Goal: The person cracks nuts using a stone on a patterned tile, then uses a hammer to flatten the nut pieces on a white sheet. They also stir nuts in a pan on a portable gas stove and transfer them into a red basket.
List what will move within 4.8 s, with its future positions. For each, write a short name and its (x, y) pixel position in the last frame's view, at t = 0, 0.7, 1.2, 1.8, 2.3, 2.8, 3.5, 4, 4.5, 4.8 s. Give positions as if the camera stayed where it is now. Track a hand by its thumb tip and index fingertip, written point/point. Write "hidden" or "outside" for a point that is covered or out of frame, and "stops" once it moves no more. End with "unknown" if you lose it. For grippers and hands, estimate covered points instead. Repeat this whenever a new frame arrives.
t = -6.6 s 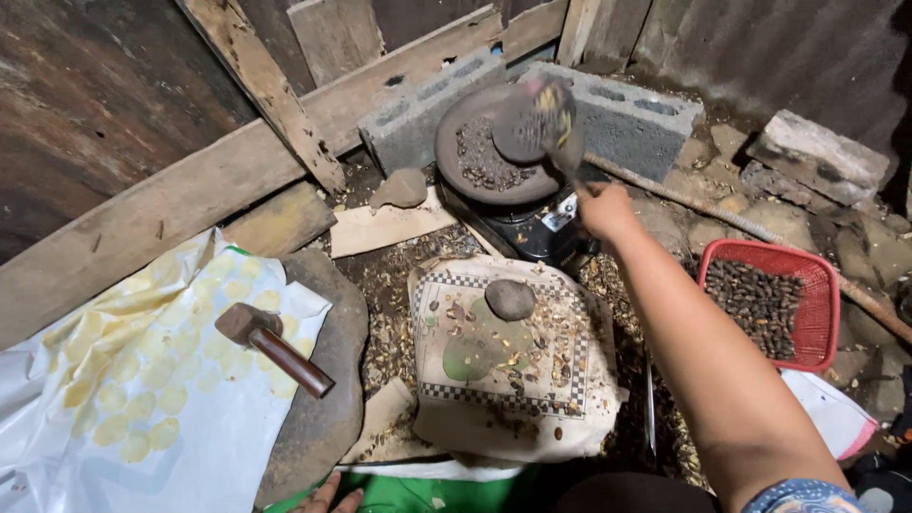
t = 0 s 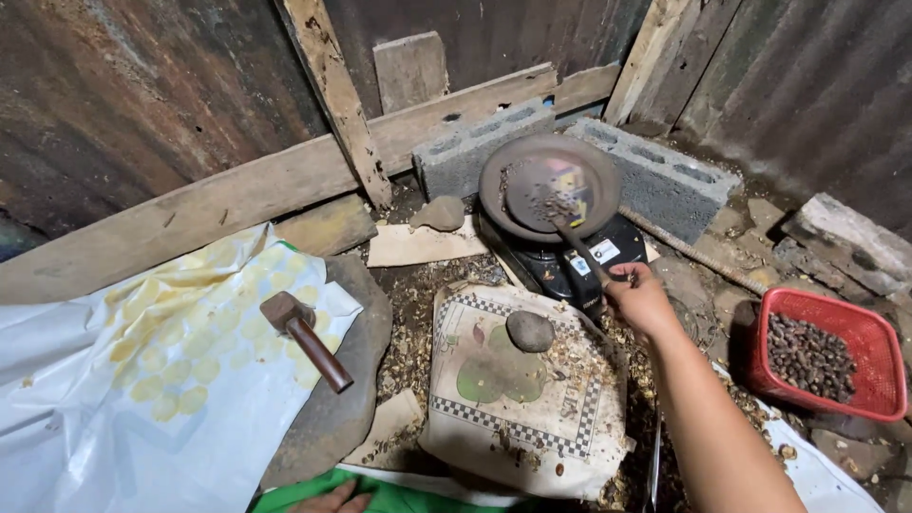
perforated metal skimmer with wooden handle: (561, 222) (570, 216) (551, 305) (546, 197) stops
round gray stone: (529, 331) (529, 331) (529, 331) (529, 331) (550, 327) (538, 346) (521, 362) (499, 354) (504, 346) (495, 347)
left hand: outside/(375, 496) (521, 442)/(523, 438) (516, 374)/(465, 323) (501, 382)/(502, 374) (492, 376)/(488, 373) (494, 376)/(491, 371) (475, 373)/(474, 371) (485, 372)/(478, 360) (477, 370)/(476, 365) (476, 365)/(473, 359)
right hand: (609, 279)/(613, 271) (624, 287)/(627, 279) (659, 378)/(652, 353) (567, 245)/(570, 231) (539, 336)/(543, 308) (527, 340)/(541, 326) (513, 363)/(521, 338) (493, 370)/(498, 339) (501, 352)/(511, 330) (497, 365)/(505, 337)

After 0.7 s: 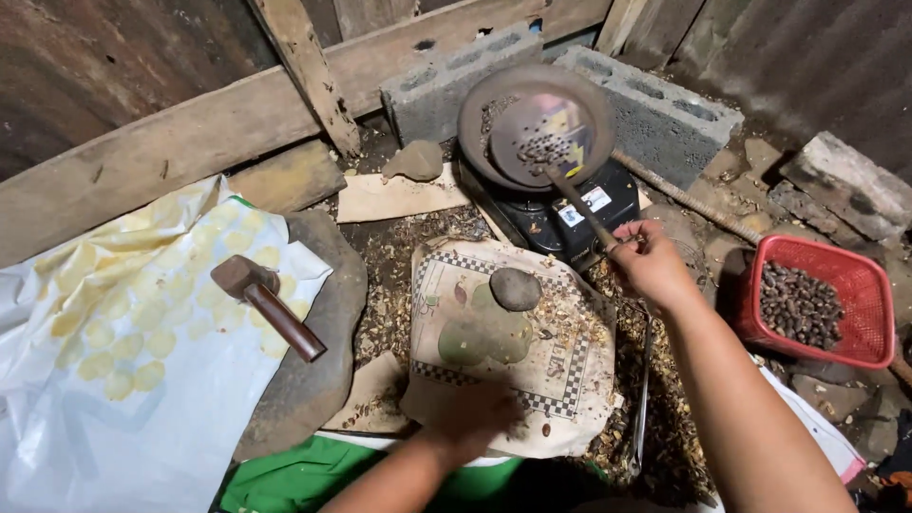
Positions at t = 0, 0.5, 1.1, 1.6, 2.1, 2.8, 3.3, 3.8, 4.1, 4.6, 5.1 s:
perforated metal skimmer with wooden handle: (553, 171) (533, 268) (527, 151) (534, 153) stops
round gray stone: (514, 289) (514, 289) (514, 289) (531, 291) (520, 311) (503, 330) (479, 323) (484, 314) (474, 316) (453, 318) (465, 320)
left hand: (504, 412)/(506, 407) (497, 342)/(442, 292) (481, 352)/(483, 343) (473, 346)/(468, 342) (475, 344)/(471, 340) (454, 343)/(453, 341) (465, 341)/(457, 329) (456, 339)/(455, 334) (455, 334)/(452, 328) (448, 344)/(447, 340) (457, 328)/(444, 299)
right hand: (611, 249)/(614, 240) (646, 345)/(639, 319) (550, 205)/(554, 189) (520, 303)/(524, 273) (508, 307)/(523, 291) (494, 332)/(502, 305) (473, 340)/(478, 307) (481, 321)/(491, 297) (477, 335)/(485, 304) (463, 328)/(462, 298) (472, 330)/(478, 301)

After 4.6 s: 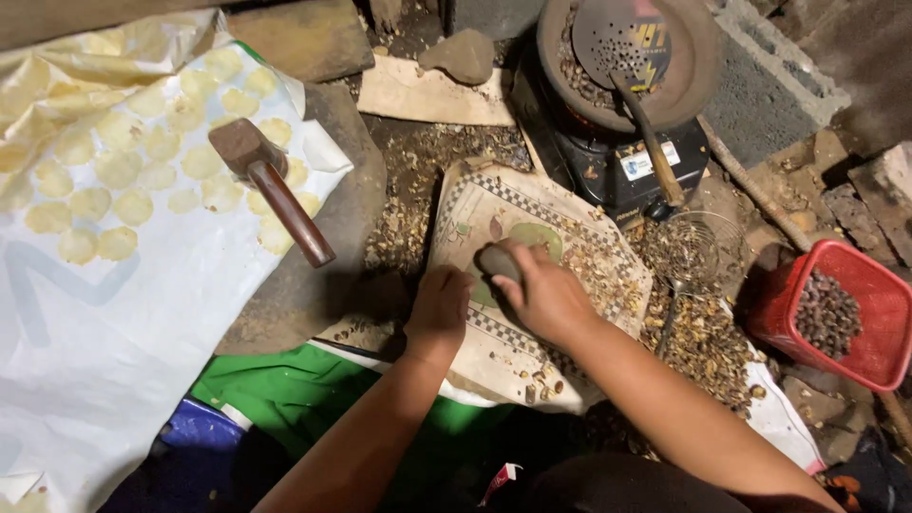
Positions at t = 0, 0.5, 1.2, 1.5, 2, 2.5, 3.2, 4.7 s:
round gray stone: (499, 264) (512, 268) (500, 254) (584, 251) (605, 264) stops
handful of pale nut kernels: hidden hidden hidden (497, 274) hidden hidden hidden (464, 285)
left hand: (474, 286)/(471, 280) (485, 270)/(479, 235) (487, 285)/(469, 242) (480, 275)/(485, 253) (486, 261)/(478, 258) (488, 284)/(493, 262) (507, 281)/(515, 270) (461, 261)/(478, 244)
right hand: (502, 275)/(506, 240) (508, 278)/(519, 247) (500, 258)/(508, 227) (572, 269)/(586, 233) (514, 285)/(522, 283) (591, 134)/(570, 138) (531, 286)/(529, 276) (512, 283)/(505, 273)

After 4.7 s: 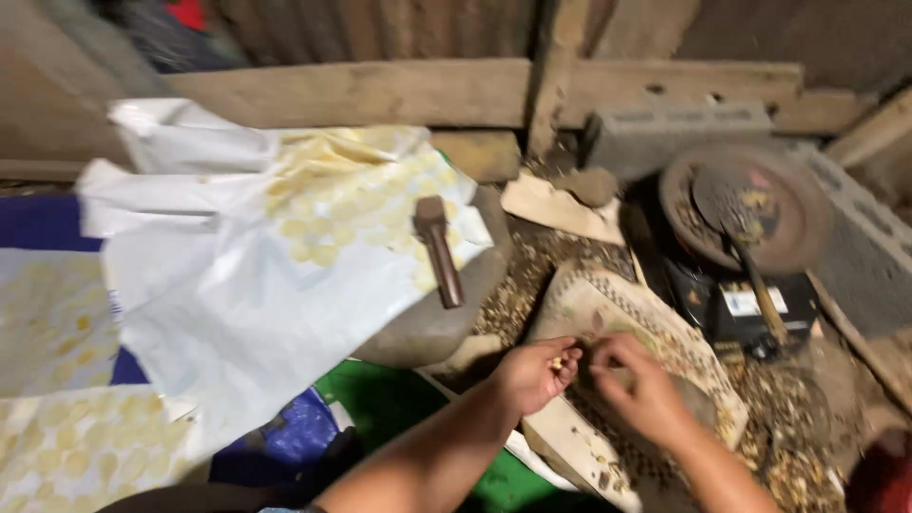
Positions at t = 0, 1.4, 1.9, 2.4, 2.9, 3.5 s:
square-headed hammer with brown handle: (437, 248) (451, 209) (433, 249) (428, 232) (444, 279) (432, 250)
left hand: (561, 341)/(576, 332) (419, 261)/(416, 257) (335, 254)/(333, 245) (396, 265)/(402, 253) (346, 259)/(343, 249) (391, 286)/(398, 276)
right hand: (605, 370)/(600, 359) (454, 227)/(474, 231) (428, 265)/(455, 261) (424, 247)/(450, 248) (439, 284)/(465, 277) (428, 268)/(454, 262)

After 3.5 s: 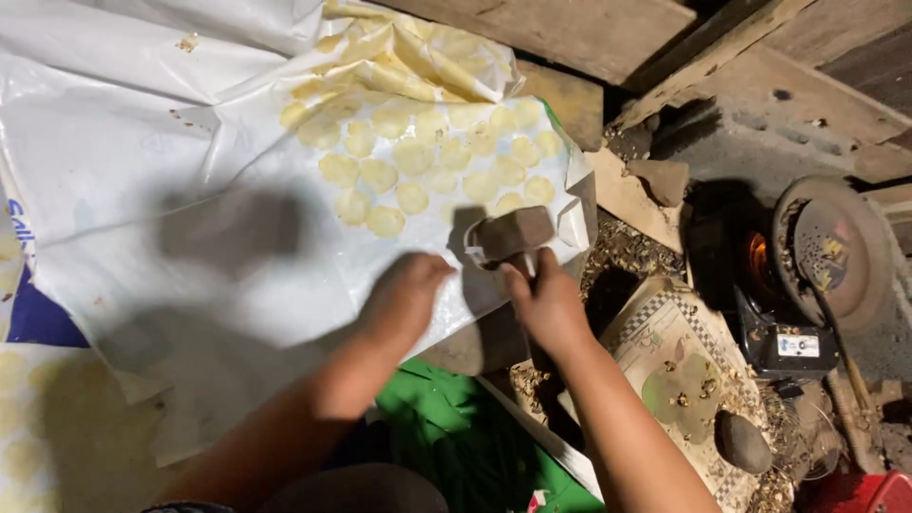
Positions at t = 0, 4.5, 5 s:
perforated metal skimmer with wooden handle: (824, 296) (834, 333) (822, 329)
square-headed hammer with brown handle: (520, 256) (420, 266) (420, 266)
right hand: (503, 274)/(529, 270) (840, 422)/(842, 413) (822, 409)/(823, 402)

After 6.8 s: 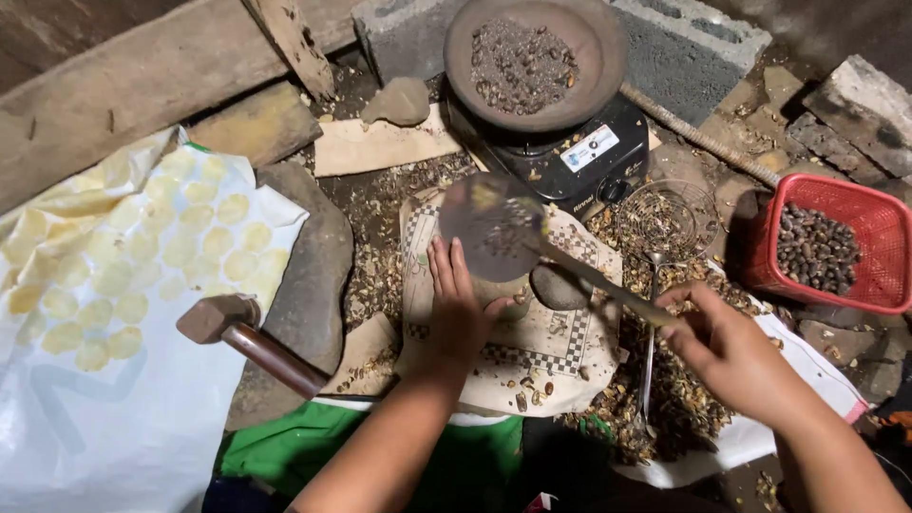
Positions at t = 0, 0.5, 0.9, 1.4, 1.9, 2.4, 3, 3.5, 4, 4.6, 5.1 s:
perforated metal skimmer with wooden handle: (537, 247) (633, 9) (546, 106) (569, 32) (551, 93) stops
round gray stone: (561, 285) (561, 285) (561, 285) (561, 285) (555, 290) (506, 294) (511, 292) (503, 273) (508, 263) (499, 292) (512, 280)
left hand: (515, 302)/(457, 244) (494, 305)/(487, 292) (485, 309)/(490, 290) (482, 312)/(477, 291) (494, 302)/(486, 296) (478, 309)/(469, 290) (485, 308)/(476, 296) (474, 299)/(468, 287) (467, 297)/(466, 286) (467, 297)/(465, 288) (478, 306)/(469, 294)
right hand: (672, 335)/(657, 302) (680, 136)/(686, 86) (618, 152)/(603, 151) (637, 162)/(636, 118) (550, 322)/(535, 278) (496, 315)/(493, 280) (498, 310)/(494, 277) (491, 284)/(491, 256) (498, 275)/(497, 244) (490, 310)/(481, 281) (503, 303)/(498, 269)

